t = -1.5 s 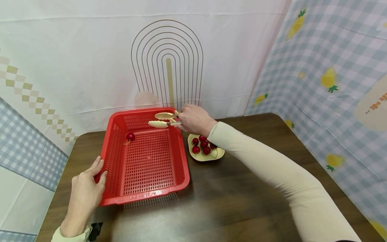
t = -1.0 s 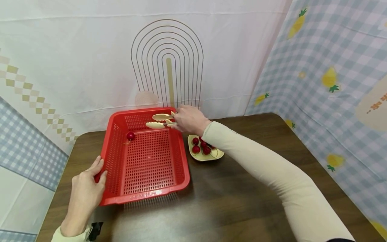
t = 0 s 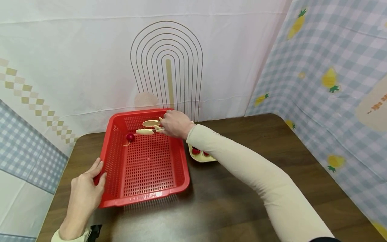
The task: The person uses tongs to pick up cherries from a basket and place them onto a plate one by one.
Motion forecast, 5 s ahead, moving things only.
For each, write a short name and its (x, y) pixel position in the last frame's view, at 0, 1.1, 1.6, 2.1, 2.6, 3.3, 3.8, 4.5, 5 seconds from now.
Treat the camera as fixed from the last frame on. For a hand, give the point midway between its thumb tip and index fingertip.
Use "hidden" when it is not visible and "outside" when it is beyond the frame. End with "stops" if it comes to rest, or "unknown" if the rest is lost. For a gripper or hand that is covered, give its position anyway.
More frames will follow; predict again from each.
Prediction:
cream-tipped tongs: (157, 128) (148, 132) (145, 133) (145, 134) (145, 133) (147, 132) (151, 132) (158, 131) (164, 131)
red cherry: (131, 137) (131, 137) (131, 137) (131, 137) (131, 134) (131, 134) (135, 134) (140, 133) (144, 133)
right hand: (165, 130) (156, 133) (153, 135) (152, 135) (152, 134) (155, 133) (158, 132) (167, 131) (174, 132)

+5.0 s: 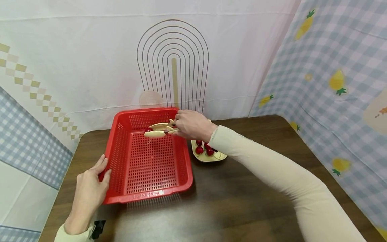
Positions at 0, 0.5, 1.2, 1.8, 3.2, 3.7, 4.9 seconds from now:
cream-tipped tongs: (168, 130) (174, 128) (182, 128) (191, 128) (222, 137) (226, 142) (237, 136)
red cherry: (149, 131) (154, 130) (160, 129) (168, 128) (199, 134) (205, 143) (206, 147)
right hand: (178, 131) (185, 131) (194, 132) (203, 132) (234, 142) (237, 146) (244, 142)

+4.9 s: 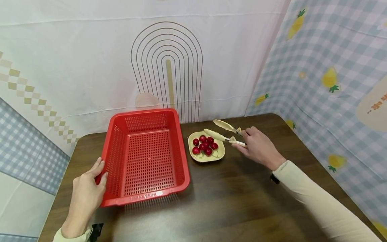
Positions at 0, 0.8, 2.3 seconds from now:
cream-tipped tongs: (233, 136) (244, 132) (244, 137)
right hand: (239, 142) (248, 135) (247, 141)

